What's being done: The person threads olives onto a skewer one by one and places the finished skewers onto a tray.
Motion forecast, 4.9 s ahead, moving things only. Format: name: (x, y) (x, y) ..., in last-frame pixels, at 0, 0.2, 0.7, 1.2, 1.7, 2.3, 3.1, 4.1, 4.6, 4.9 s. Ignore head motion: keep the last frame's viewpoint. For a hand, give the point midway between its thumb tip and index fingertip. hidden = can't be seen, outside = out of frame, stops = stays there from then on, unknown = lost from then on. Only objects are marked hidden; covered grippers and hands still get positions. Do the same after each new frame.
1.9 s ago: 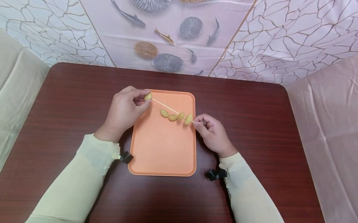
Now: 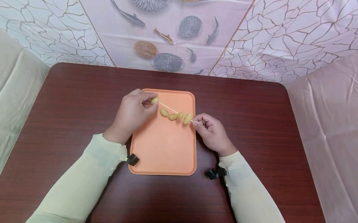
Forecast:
wooden skewer with olives: (173, 110) (173, 109) (173, 109) (173, 108) (174, 108) (176, 108) (178, 110) (185, 98) (183, 99) (182, 101)
green olive: (155, 100) (157, 100) (162, 102) (166, 104) (171, 106) (174, 108) (176, 109) (186, 100) (185, 101) (184, 102)
left hand: (160, 99) (163, 101) (168, 103) (172, 104) (176, 106) (180, 109) (182, 110) (181, 116) (175, 119) (172, 118)
right hand: (196, 122) (196, 122) (196, 123) (197, 122) (197, 122) (197, 122) (197, 122) (206, 115) stops

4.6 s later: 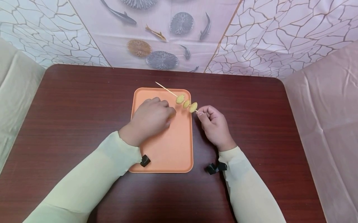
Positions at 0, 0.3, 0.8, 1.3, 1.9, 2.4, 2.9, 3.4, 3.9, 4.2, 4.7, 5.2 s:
wooden skewer with olives: (178, 97) (177, 99) (177, 99) (176, 99) (176, 100) (175, 101) (175, 101) (174, 102) stops
green olive: (180, 99) (179, 100) (179, 100) (178, 101) (178, 102) (177, 104) stops
green olive: (170, 116) (171, 117) (172, 118) (172, 115) (162, 101) (153, 93) (148, 87) (146, 85) (148, 86) (149, 88) (150, 88) (152, 90)
left hand: (170, 118) (167, 116) (168, 119) (177, 115) (166, 102) (160, 93) (154, 87) (151, 85) (153, 86) (154, 88) (155, 89) (158, 91)

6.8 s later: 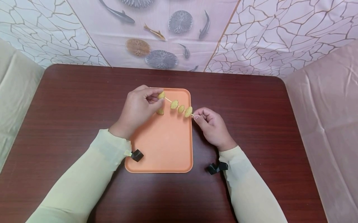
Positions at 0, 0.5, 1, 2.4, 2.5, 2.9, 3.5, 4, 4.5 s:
green olive: (162, 95) (164, 96) (165, 97) stops
left hand: (166, 96) (169, 97) (171, 99) (173, 100) (173, 99) (173, 97) (164, 111) (162, 113) (163, 106)

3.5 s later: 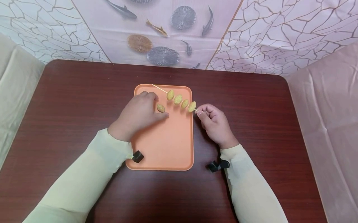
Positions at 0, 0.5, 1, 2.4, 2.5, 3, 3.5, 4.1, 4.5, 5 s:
green olive: (161, 108) (161, 108) (160, 104) (145, 87) (145, 87) (145, 86) (145, 85) (146, 84) (146, 86) (148, 88)
left hand: (165, 109) (163, 111) (164, 104) (152, 87) (152, 87) (150, 88) (152, 84) (151, 86) (152, 87) (153, 89)

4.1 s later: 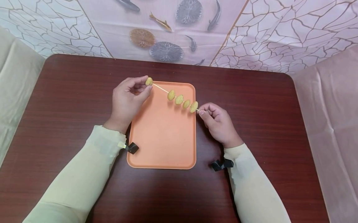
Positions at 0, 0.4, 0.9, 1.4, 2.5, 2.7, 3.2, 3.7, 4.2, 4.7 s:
green olive: (149, 81) (149, 83) (151, 85) (152, 85) (156, 89) (158, 89) (161, 91) stops
left hand: (154, 83) (155, 84) (156, 86) (157, 87) (161, 90) (164, 92) (167, 93) stops
right hand: (202, 112) (201, 112) (201, 112) (202, 112) (200, 113) (200, 113) (200, 113) (200, 113) (199, 113) (196, 119)

